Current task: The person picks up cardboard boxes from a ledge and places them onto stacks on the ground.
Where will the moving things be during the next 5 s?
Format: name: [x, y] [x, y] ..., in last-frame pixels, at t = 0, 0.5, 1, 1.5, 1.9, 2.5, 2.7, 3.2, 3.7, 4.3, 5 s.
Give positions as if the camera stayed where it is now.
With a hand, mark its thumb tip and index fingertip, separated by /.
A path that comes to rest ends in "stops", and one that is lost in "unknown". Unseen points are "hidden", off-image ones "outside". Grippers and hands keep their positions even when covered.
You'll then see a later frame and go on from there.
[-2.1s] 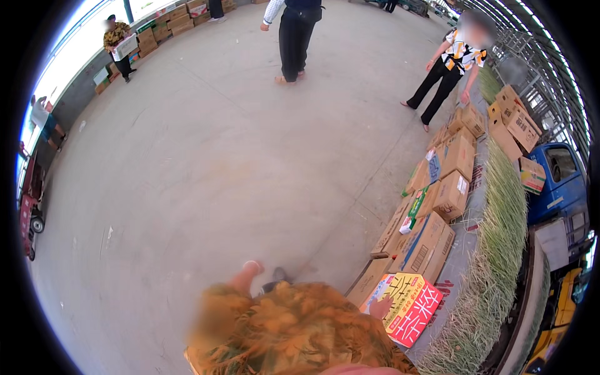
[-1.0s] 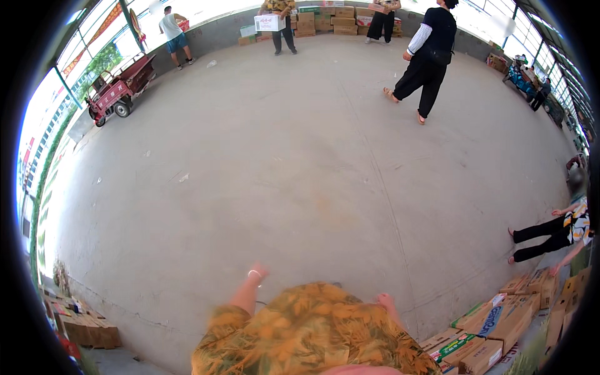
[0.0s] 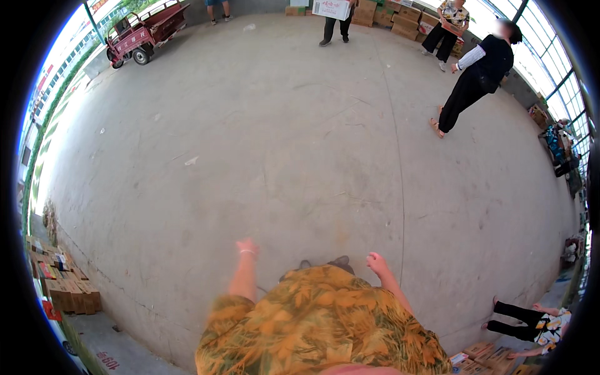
left hand: [246, 235]/[241, 237] [239, 225]/[234, 228] [204, 182]/[209, 188] [205, 145]/[208, 152] [225, 109]/[228, 116] [323, 102]/[323, 102] [336, 93]/[335, 98] [329, 88]/[327, 92] [357, 58]/[355, 62] [372, 40]/[369, 44] [348, 28]/[347, 31]
right hand: [368, 258]/[369, 255] [366, 230]/[368, 229] [372, 207]/[372, 208] [372, 167]/[373, 169] [381, 163]/[381, 165] [392, 132]/[391, 133] [398, 89]/[396, 90] outside outside outside outside

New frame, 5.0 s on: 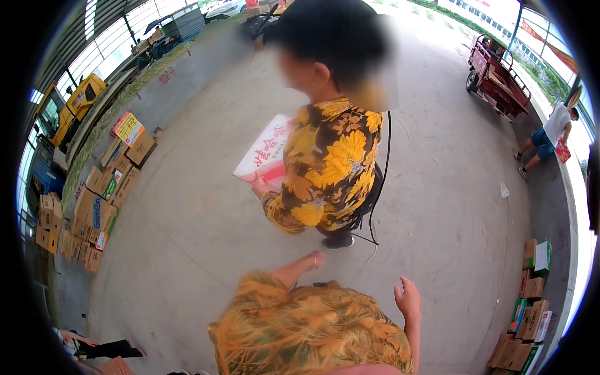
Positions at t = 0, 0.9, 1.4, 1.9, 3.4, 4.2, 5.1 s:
left hand: [324, 264]/[324, 264] [359, 242]/[357, 243] [375, 227]/[375, 230] [391, 203]/[389, 205] [423, 194]/[419, 193] [465, 185]/[461, 186] [498, 206]/[495, 208]
right hand: [398, 288]/[403, 278] [431, 287]/[428, 286] [438, 278]/[436, 278] [449, 242]/[446, 241] [465, 249]/[463, 250] [472, 256]/[470, 257] [481, 275]/[478, 277]

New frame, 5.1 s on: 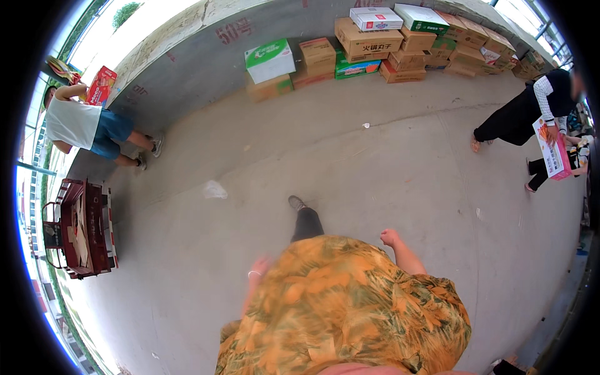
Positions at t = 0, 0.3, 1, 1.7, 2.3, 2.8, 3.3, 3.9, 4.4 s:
left hand: [268, 263]/[268, 259] [250, 218]/[251, 219] [259, 169]/[258, 170] [296, 90]/[295, 91] [312, 52]/[312, 55] [324, 44]/[324, 47] [340, 28]/[337, 26] [348, 21]/[343, 17] [344, 26]/[340, 28]
right hand: [381, 237]/[381, 235] [349, 194]/[350, 191] [358, 182]/[358, 184] [367, 136]/[367, 141] [366, 73]/[366, 77] [391, 103]/[389, 106] [392, 71]/[391, 75] [387, 54]/[386, 57] [384, 36]/[383, 43]

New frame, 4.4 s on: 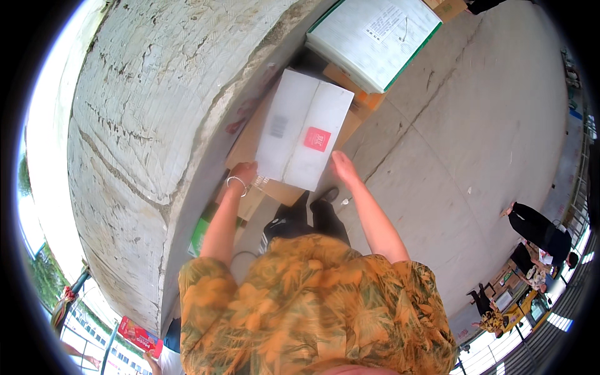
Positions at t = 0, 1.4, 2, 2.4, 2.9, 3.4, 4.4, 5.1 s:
white cardboard box with red label and barcode: [304, 129] [341, 141] [418, 185] [466, 220] [482, 246] [501, 236] [510, 267] [495, 288]
left hand: [253, 165]/[249, 167] [296, 141]/[297, 118] [381, 173]/[388, 150] [454, 210]/[463, 195] [490, 251]/[494, 239] [507, 226]/[507, 222] [520, 261]/[519, 258] [503, 279]/[502, 278]
right hand: [333, 153]/[333, 151] [364, 162]/[366, 145] [427, 210]/[426, 190] [465, 243]/[465, 226] [474, 261]/[472, 247] [494, 253]/[491, 243] [503, 281]/[501, 274] [488, 297]/[486, 293]

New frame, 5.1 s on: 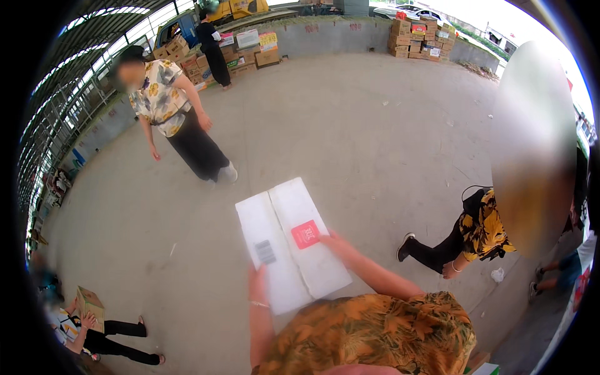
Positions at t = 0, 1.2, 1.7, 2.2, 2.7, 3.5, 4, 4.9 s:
white cardboard box with red label and barcode: [291, 245] [269, 130] [277, 103] [251, 89] [239, 92] [245, 72] [241, 57] [252, 49]
left hand: [263, 264]/[263, 255] [245, 141]/[244, 138] [266, 111]/[258, 116] [242, 97]/[236, 102] [231, 98]/[226, 103] [235, 76]/[230, 80] [232, 61]/[228, 65] [242, 51]/[239, 54]
right hand: [319, 236]/[317, 231] [295, 123]/[293, 129] [296, 93]/[293, 100] [267, 79]/[266, 86] [254, 82]/[253, 89] [257, 65]/[256, 69] [253, 50]/[253, 54] [263, 45]/[263, 51]

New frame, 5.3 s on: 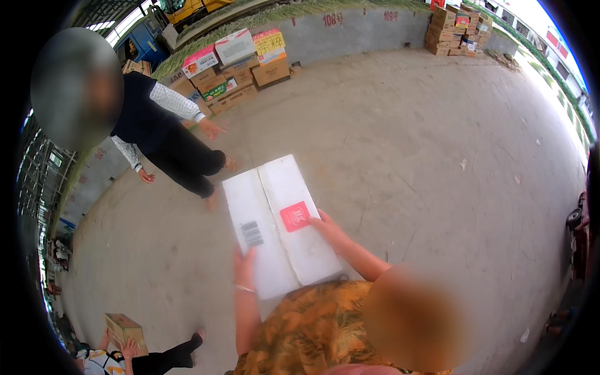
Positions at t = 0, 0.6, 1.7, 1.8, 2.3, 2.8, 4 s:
white cardboard box with red label and barcode: [280, 225] [278, 159] [277, 112] [285, 107] [296, 98] [291, 74] [298, 42]
left hand: [253, 249]/[246, 238] [256, 178]/[252, 170] [257, 128]/[251, 125] [264, 121]/[258, 120] [276, 108]/[272, 108] [274, 82]/[271, 82] [286, 46]/[283, 48]
right hand: [309, 218]/[309, 212] [306, 150]/[307, 150] [301, 104]/[301, 107] [308, 99]/[308, 104] [317, 92]/[317, 96] [309, 68]/[310, 72] [311, 37]/[311, 42]

